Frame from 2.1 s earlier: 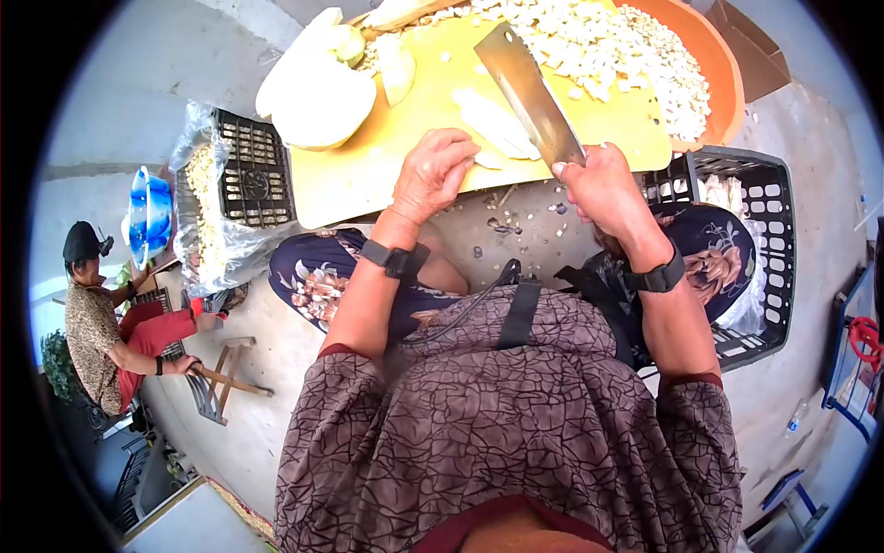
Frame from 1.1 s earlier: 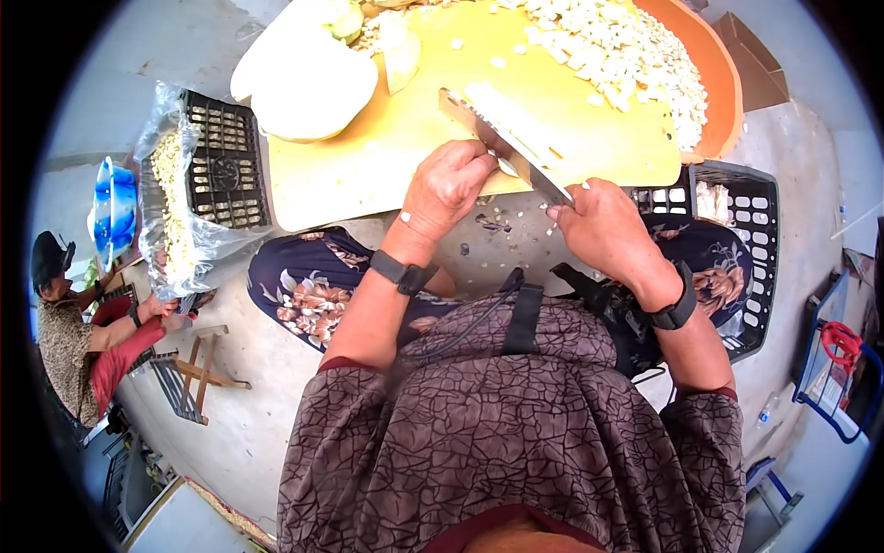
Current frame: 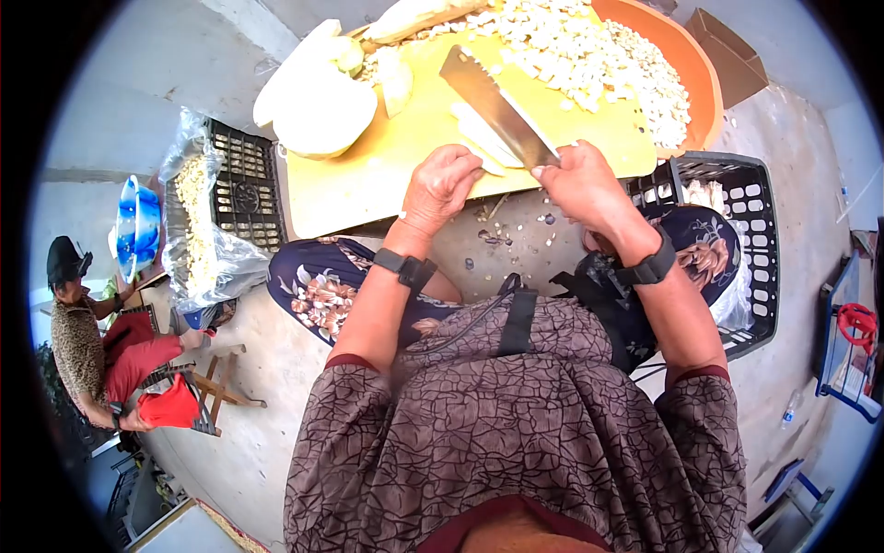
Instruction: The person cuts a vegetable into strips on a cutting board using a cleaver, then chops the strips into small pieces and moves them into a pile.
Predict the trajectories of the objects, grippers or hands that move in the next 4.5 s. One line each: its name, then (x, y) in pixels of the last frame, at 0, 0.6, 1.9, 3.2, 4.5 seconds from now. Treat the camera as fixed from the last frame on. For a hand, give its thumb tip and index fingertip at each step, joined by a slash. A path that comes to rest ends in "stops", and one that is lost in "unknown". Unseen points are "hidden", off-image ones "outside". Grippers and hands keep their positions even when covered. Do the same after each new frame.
steel cleaver: (504, 113) (564, 121) (550, 118) (547, 122) (537, 117)
bunch of pale vegetable strips: (490, 138) (507, 152) (423, 104) (477, 144) (500, 137)
left hand: (475, 172)/(478, 163) (507, 181)/(527, 134) (430, 141)/(432, 120) (480, 163)/(482, 129) (500, 149)/(504, 125)
right hand: (533, 169)/(548, 177) (579, 172)/(590, 194) (571, 169)/(581, 184) (570, 172)/(581, 183) (562, 168)/(582, 177)

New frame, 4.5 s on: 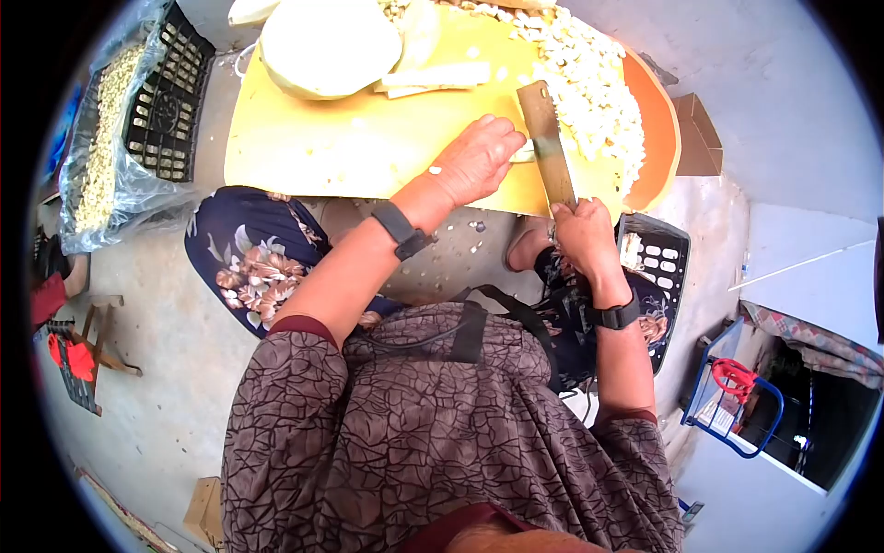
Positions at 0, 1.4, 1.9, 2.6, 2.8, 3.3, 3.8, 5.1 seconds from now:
steel cleaver: (548, 148) (549, 170) (551, 153) (539, 155) (554, 159) (538, 166) (544, 169) (538, 154)
left hand: (502, 164)/(519, 144) (496, 165)/(504, 150) (495, 164)/(504, 146) (491, 164)/(503, 152) (492, 164)/(503, 150) (501, 165)/(512, 151) (489, 160)/(498, 152) (487, 156)/(494, 150)
right hand: (554, 206)/(564, 218) (563, 234)/(566, 241) (554, 211)/(558, 233) (545, 219)/(553, 237) (555, 221)/(559, 240) (545, 231)/(554, 247) (554, 236)/(558, 254) (548, 216)/(557, 229)

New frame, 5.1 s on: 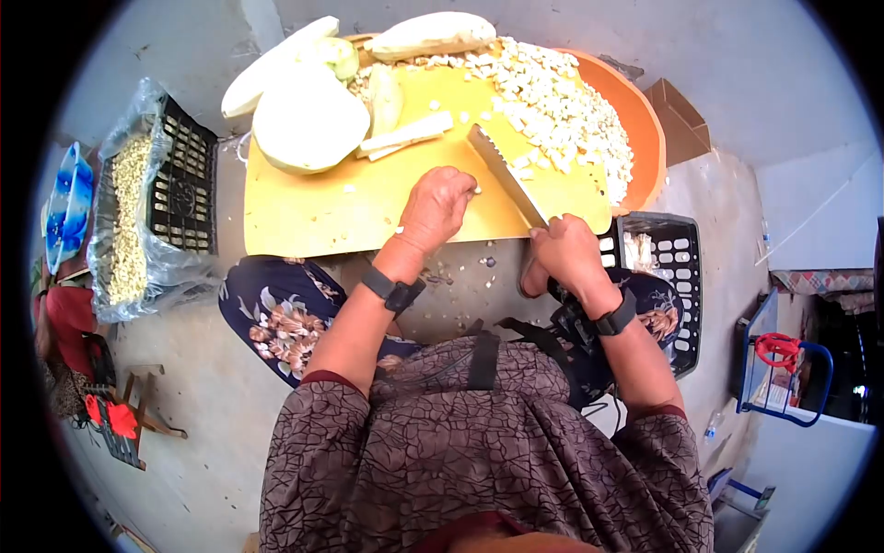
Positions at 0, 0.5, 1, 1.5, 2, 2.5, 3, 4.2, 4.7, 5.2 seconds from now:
steel cleaver: (510, 180) (525, 196) (531, 185) (521, 200) (518, 191) (513, 186) (515, 184) (507, 182) (512, 183) (512, 170)
thin pale vegetable strip: (403, 144) (405, 138) (457, 182) (472, 191) (472, 188) (477, 189) (480, 189) (487, 193) stops
left hand: (466, 193)/(470, 186) (404, 149)/(411, 139) (457, 189)/(463, 174) (464, 197)/(472, 186) (458, 202)/(468, 187) (460, 201)/(470, 189) (463, 201)/(472, 188) (470, 206)/(480, 195) (468, 211)/(477, 196) (467, 214)/(477, 198)
right hand: (531, 233)/(546, 244) (552, 251)/(560, 258) (553, 243)/(562, 257) (548, 253)/(558, 255) (544, 244)/(556, 255) (538, 240)/(549, 251) (541, 237)/(554, 249) (529, 240)/(544, 254) (537, 237)/(550, 253) (531, 226)/(543, 240)

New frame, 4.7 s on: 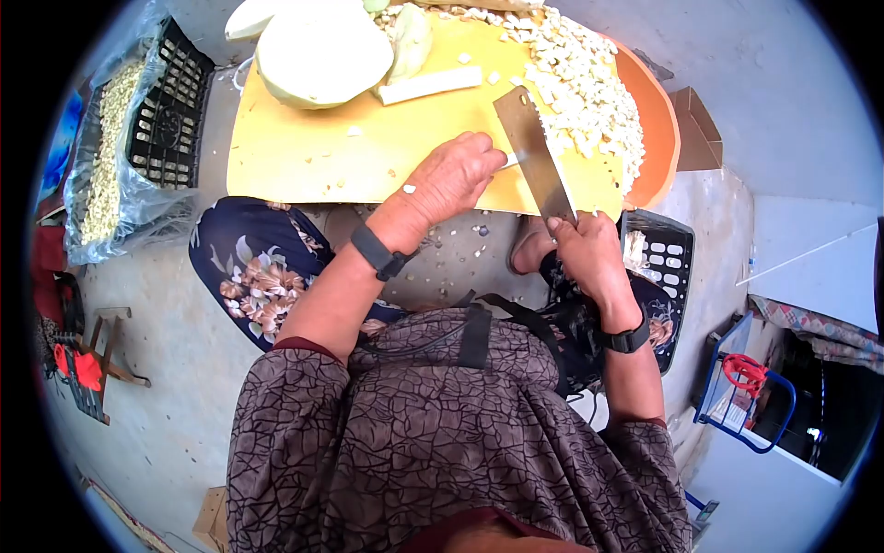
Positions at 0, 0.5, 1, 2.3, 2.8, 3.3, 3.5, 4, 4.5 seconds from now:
steel cleaver: (536, 158) (536, 144) (519, 151) (517, 160) (516, 153) (514, 161) (506, 155) (524, 168) (557, 160)
left hand: (482, 177)/(495, 163) (480, 180)/(495, 165) (484, 181)/(494, 167) (487, 173)/(491, 167) (481, 171)/(487, 168) (479, 169)/(485, 168) (482, 171)/(487, 168) (446, 105)/(458, 91) (423, 104)/(440, 86)
right hand: (552, 220)/(561, 238) (545, 206)/(553, 223) (538, 212)/(551, 222) (536, 224)/(547, 238) (533, 217)/(543, 233) (530, 228)/(543, 245) (523, 222)/(532, 244) (551, 236)/(555, 253) (571, 218)/(577, 227)

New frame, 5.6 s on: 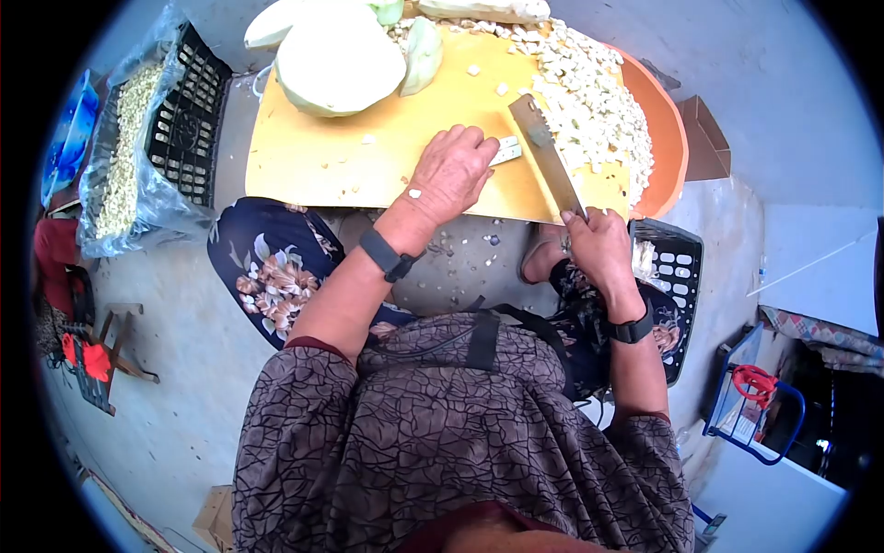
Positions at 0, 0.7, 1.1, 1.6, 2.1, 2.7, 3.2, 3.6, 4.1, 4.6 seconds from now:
steel cleaver: (548, 158) (528, 159) (538, 140) (517, 148) (526, 153) (526, 134) (510, 149) (516, 135) (501, 137) (509, 148)
left hand: (484, 172)/(491, 150) (483, 173)/(493, 157) (477, 177)/(484, 159) (479, 174)/(487, 159) (480, 174)/(482, 158) (469, 182)/(473, 156) (470, 178)/(473, 159) (463, 183)/(464, 159) (468, 178)/(468, 161) (459, 180)/(461, 161)
right hand: (565, 215)/(574, 229) (548, 218)/(560, 232) (553, 198)/(563, 215) (539, 207)/(551, 222) (549, 214)/(560, 233) (542, 196)/(552, 215) (530, 207)/(543, 228) (532, 195)/(539, 214) (522, 194)/(535, 208) (534, 208)/(541, 223)

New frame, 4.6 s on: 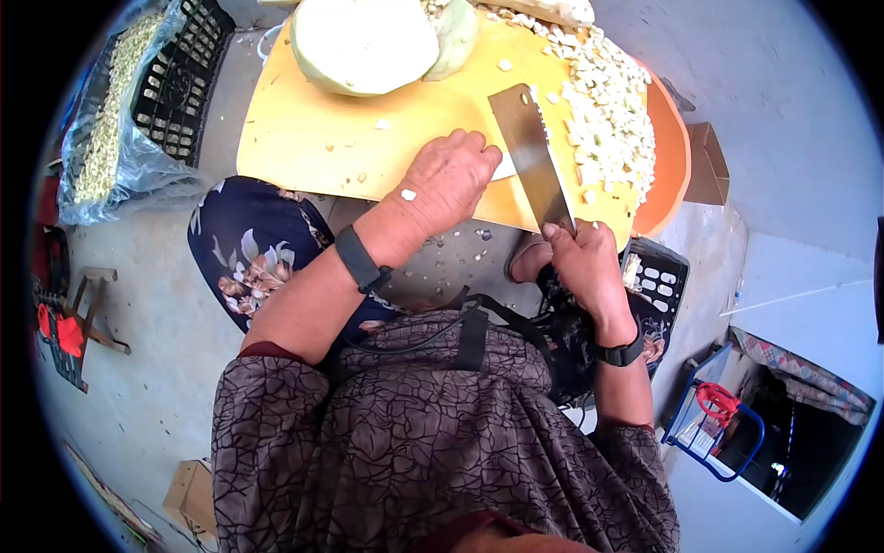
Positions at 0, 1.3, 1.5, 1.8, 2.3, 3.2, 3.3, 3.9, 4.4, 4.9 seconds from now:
steel cleaver: (533, 159) (531, 136) (518, 157) (505, 135) (511, 155) (505, 141) (509, 129) (504, 146) (524, 143) (498, 130)
right hand: (550, 226)/(552, 241) (540, 205)/(545, 219) (538, 223)/(547, 236) (524, 199)/(534, 213) (528, 225)/(536, 235) (525, 207)/(535, 221) (526, 195)/(534, 211) (523, 212)/(533, 228) (536, 215)/(542, 230) (513, 194)/(520, 212)

